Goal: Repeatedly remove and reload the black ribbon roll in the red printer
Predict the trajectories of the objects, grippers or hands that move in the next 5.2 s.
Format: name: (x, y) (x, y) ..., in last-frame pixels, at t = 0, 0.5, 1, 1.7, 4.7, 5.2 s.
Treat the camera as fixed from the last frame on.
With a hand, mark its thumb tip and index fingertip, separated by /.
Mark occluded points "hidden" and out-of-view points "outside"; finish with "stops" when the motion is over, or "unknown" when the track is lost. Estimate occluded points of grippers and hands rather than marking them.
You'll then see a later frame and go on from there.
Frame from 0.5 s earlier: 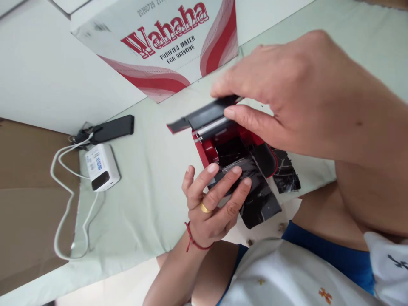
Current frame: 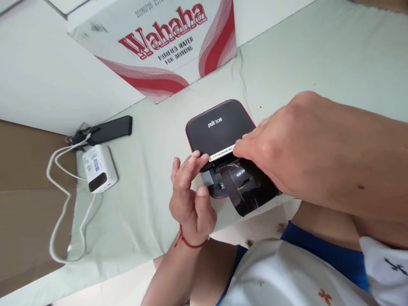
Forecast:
red and black printer with hinged lid: (226, 149) (225, 146) (226, 152) (221, 141) (223, 137) (223, 138)
black ribbon roll with crinkled tail: (284, 176) (284, 176) (284, 176) (284, 176) (229, 143) (230, 152)
black ribbon roll with smooth tail: (247, 183) (247, 183) (247, 183) (227, 145) (308, 166) (308, 166)
left hand: (202, 189)/(195, 158) (206, 176)/(194, 155) (214, 174)/(170, 129) (213, 172)/(188, 139) (233, 195)/(245, 180) (235, 196)/(249, 187)

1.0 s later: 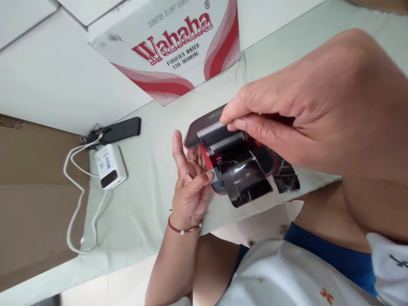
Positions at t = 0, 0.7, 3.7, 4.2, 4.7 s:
red and black printer with hinged lid: (229, 151) (225, 141) (227, 137) (227, 139) hidden
black ribbon roll with crinkled tail: (286, 175) (286, 175) (233, 143) (234, 152) (253, 182)
black ribbon roll with smooth tail: (236, 157) (230, 145) (307, 165) stops
left hand: (219, 172)/(179, 129) (218, 170)/(195, 139) (236, 192)/(247, 178) (238, 193)/(251, 184) (236, 194)/(249, 181)
right hand: (244, 119)/(231, 137) (235, 135)/(239, 144) (239, 139)/(235, 146) (220, 108)/(195, 66) unknown

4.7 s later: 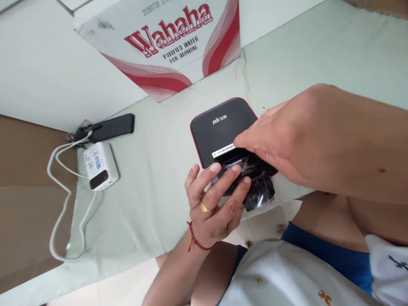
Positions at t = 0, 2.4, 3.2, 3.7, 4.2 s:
black ribbon roll with crinkled tail: (254, 183) hidden (295, 146) (299, 196) (299, 196)
black ribbon roll with smooth tail: (313, 165) (313, 165) (313, 165) (304, 134) (312, 147)
left hand: (237, 196)/(251, 182) (219, 171)/(195, 136) (218, 170)/(201, 145) (215, 170)/(202, 147) (215, 170)/(204, 149)

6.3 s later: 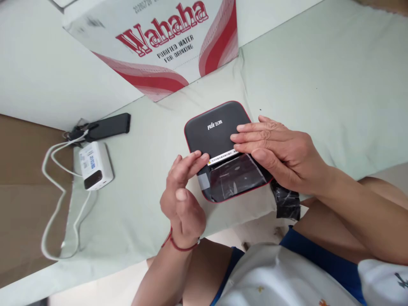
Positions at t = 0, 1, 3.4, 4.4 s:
red and black printer with hinged lid: (224, 151) (217, 140) (220, 140) (222, 138)
black ribbon roll with crinkled tail: (287, 201) (287, 201) hidden (226, 147)
black ribbon roll with smooth tail: (235, 176) (228, 152) (313, 186) (313, 186)
left hand: (181, 191)/(195, 157) (213, 178)/(177, 133) (209, 173)/(195, 152) (227, 199)/(239, 184)
right hand: (251, 154)/(233, 154) (233, 205)/(232, 181) unknown

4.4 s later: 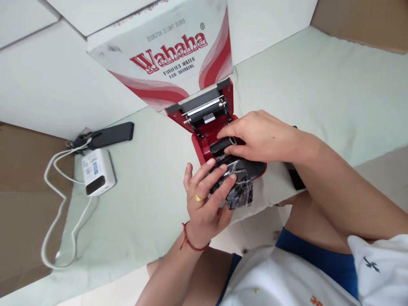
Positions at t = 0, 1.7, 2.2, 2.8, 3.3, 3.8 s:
red and black printer with hinged lid: (220, 140) hidden (224, 149) (226, 152) stops
black ribbon roll with crinkled tail: (224, 148) (227, 155) (241, 179) (231, 171) stops
left hand: (226, 194)/(236, 178) (228, 195)/(245, 183) (223, 194)/(241, 181) (194, 189)/(197, 160) (186, 173)/(199, 157) (188, 173)/(202, 159)

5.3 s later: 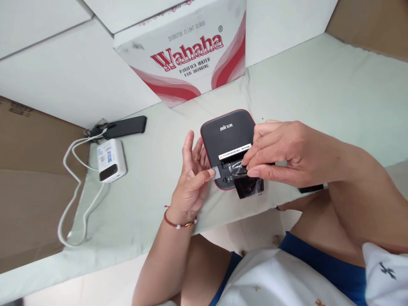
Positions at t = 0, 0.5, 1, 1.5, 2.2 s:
red and black printer with hinged lid: (233, 149) (234, 149) (230, 140) stops
black ribbon roll with crinkled tail: (245, 177) (245, 176) (232, 149) stops
left hand: (218, 169)/(193, 130) (220, 170)/(191, 129) (220, 169)/(199, 134) (220, 168)/(204, 139) (215, 171)/(206, 146)
right hand: (248, 174)/(259, 182) (238, 172)/(255, 177) (236, 139)/(231, 146) (236, 139)/(238, 146) (240, 139)/(238, 146)

